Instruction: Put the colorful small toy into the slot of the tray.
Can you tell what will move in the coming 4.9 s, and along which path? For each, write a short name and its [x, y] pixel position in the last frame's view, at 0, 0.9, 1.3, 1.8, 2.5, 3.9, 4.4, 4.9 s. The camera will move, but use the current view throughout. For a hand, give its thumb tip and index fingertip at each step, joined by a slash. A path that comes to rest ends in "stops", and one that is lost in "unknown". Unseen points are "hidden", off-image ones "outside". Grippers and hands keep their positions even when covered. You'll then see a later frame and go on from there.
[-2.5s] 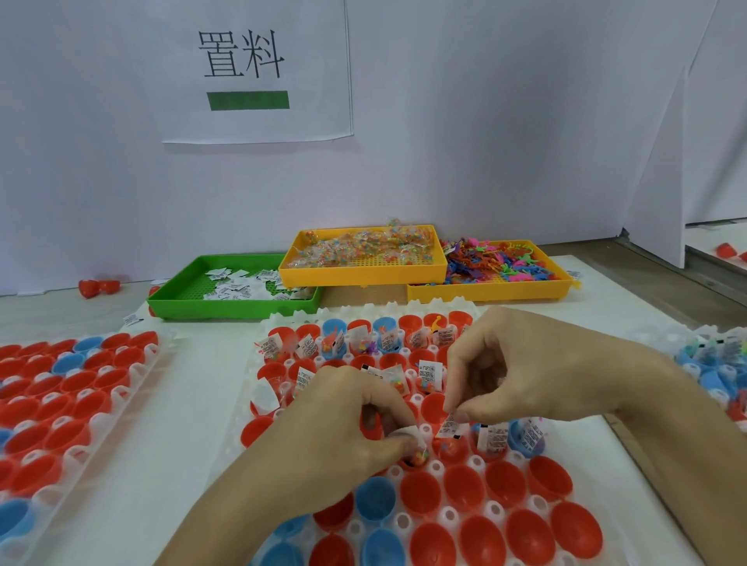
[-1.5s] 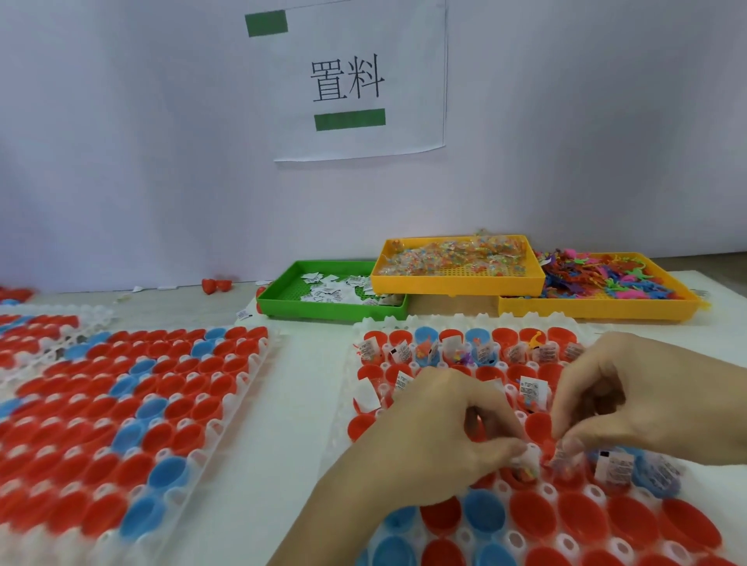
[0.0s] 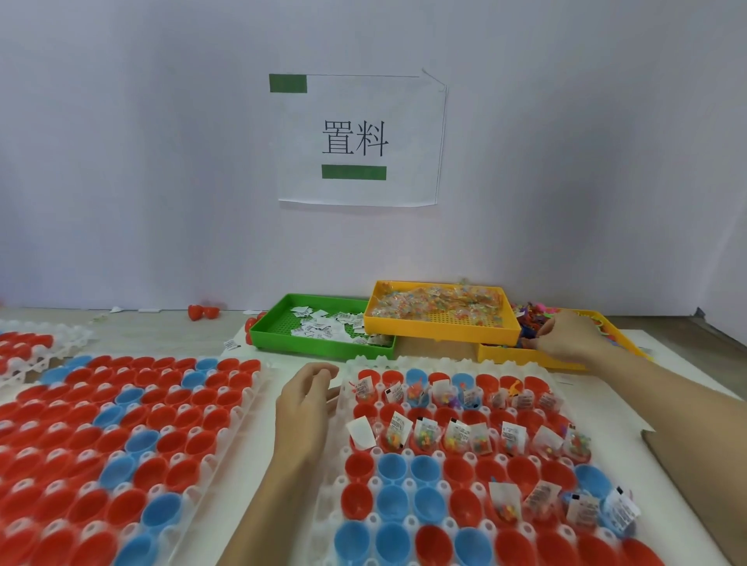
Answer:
small blue plastic toy: hidden [546, 318] [513, 352] [470, 414] [458, 435] [458, 498] stops
left hand: [320, 370]/[341, 367] [320, 369]/[341, 367] [322, 363]/[338, 359] [458, 403]/[469, 406] [456, 437]/[468, 439] [390, 384]/[404, 369] [385, 381]/[400, 366] [365, 378]/[382, 369]
right hand: [524, 340]/[539, 347] [553, 311]/[554, 313] [521, 347]/[512, 340] [479, 411]/[475, 404] [461, 422]/[453, 423] [448, 482]/[443, 481] unknown

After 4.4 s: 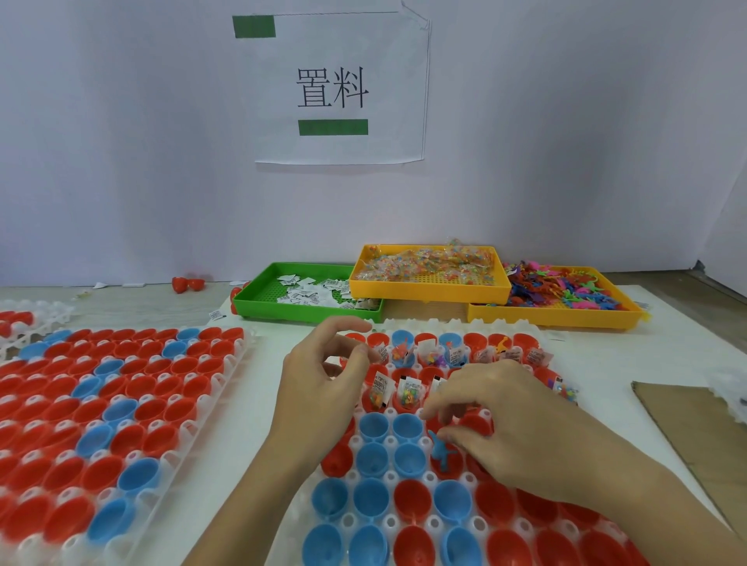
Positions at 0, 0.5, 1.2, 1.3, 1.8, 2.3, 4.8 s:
clear packet of colorful beads: hidden hidden hidden hidden [458, 263] [459, 315] [445, 460]
left hand: [363, 339]/[378, 324] [343, 338]/[360, 328] [278, 355]/[300, 341] [278, 353]/[301, 340] [280, 351]/[302, 341] [283, 352]/[306, 341] [334, 297]/[333, 302]

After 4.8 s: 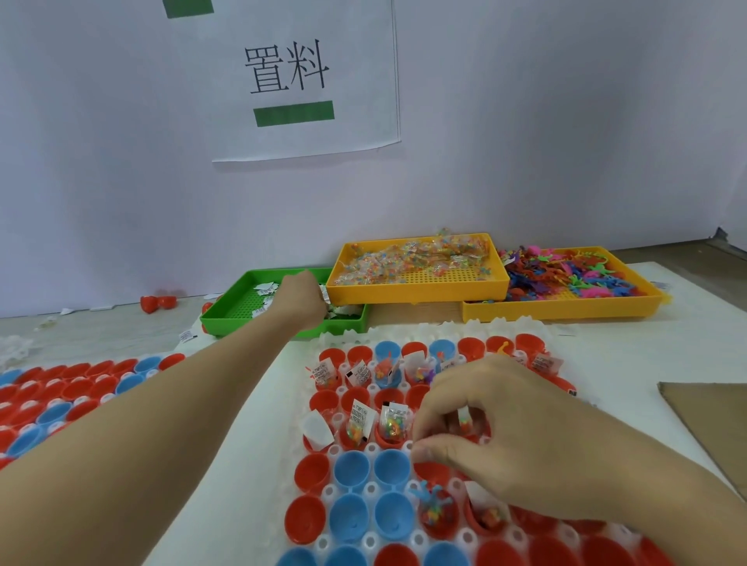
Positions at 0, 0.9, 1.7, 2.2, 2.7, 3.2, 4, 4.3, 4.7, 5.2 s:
white printed paper slip: hidden [401, 365] [445, 435] [438, 467] [445, 475] [442, 487] stops
left hand: [313, 305]/[313, 310] [383, 377]/[397, 364] [422, 471]/[414, 473] [438, 528]/[438, 506] [437, 526]/[440, 504] [435, 529]/[438, 508] [430, 520]/[429, 508] [426, 511]/[431, 507] [427, 504]/[428, 503] [441, 513]/[418, 476]
right hand: [404, 422]/[420, 443] [403, 345]/[399, 394] [428, 408]/[424, 429] [428, 450]/[415, 458] [430, 456]/[423, 472] [422, 473]/[410, 463] [426, 467]/[409, 466] [427, 467]/[408, 459] [423, 455]/[416, 455] unknown

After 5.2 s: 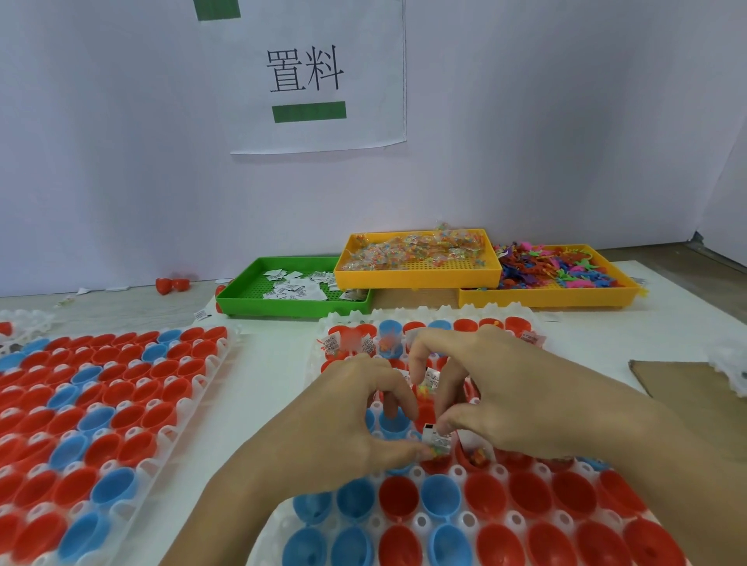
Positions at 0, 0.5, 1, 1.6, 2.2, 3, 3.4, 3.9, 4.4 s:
left hand: [437, 448]/[418, 421] [436, 444]/[430, 431] [437, 444]/[433, 443] [442, 444]/[432, 443] [315, 314]/[325, 313] [285, 334]/[311, 343] [288, 337]/[315, 345] stops

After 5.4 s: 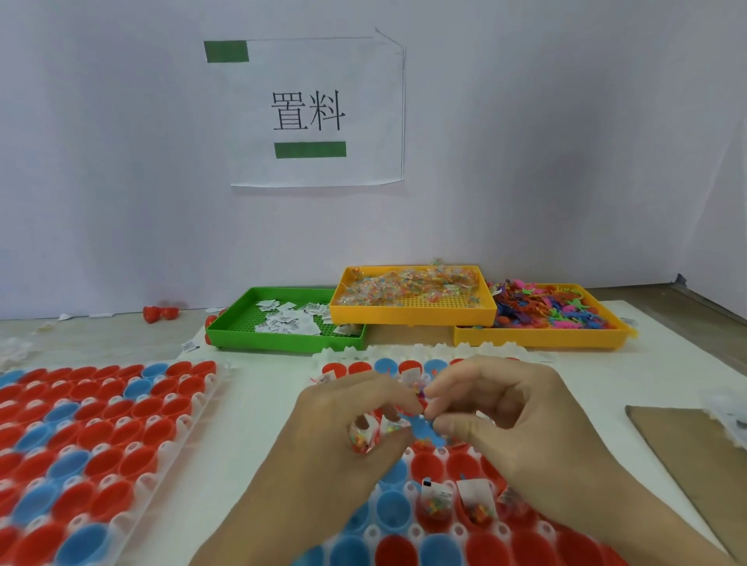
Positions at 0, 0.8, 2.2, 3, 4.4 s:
small blue plastic toy: [425, 429] [400, 467] [389, 487] hidden hidden
left hand: [411, 431]/[425, 405] [376, 393]/[397, 419] [370, 392]/[399, 399] [441, 288]/[425, 258] [399, 257]/[409, 249]
right hand: [432, 421]/[424, 399] [407, 458]/[396, 462] [381, 493]/[368, 476] [530, 346]/[518, 343] [521, 359]/[508, 355]

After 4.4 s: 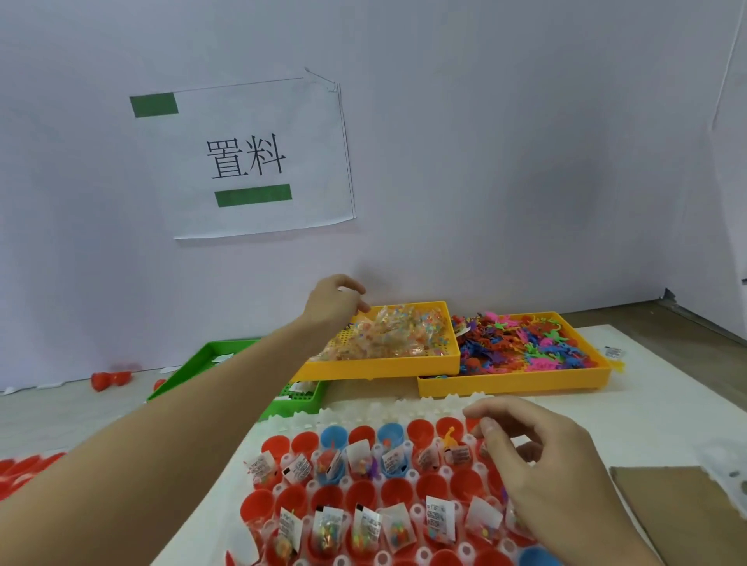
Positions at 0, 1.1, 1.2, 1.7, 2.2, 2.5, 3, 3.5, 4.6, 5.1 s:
clear packet of colorful beads: hidden hidden hidden [340, 322] [322, 337] [265, 444] [282, 505] outside outside outside
left hand: [353, 302]/[365, 292] [312, 319]/[344, 321] [315, 323]/[346, 319] [343, 319]/[346, 321] [325, 328]/[326, 324] [244, 434]/[270, 427] [251, 523]/[261, 511] outside outside outside
right hand: [479, 424]/[459, 426] [481, 424]/[461, 426] [480, 426]/[460, 428] [477, 429]/[454, 426] [481, 424]/[458, 426] [479, 416]/[455, 421] [470, 418]/[439, 422] [472, 417]/[444, 422] stops

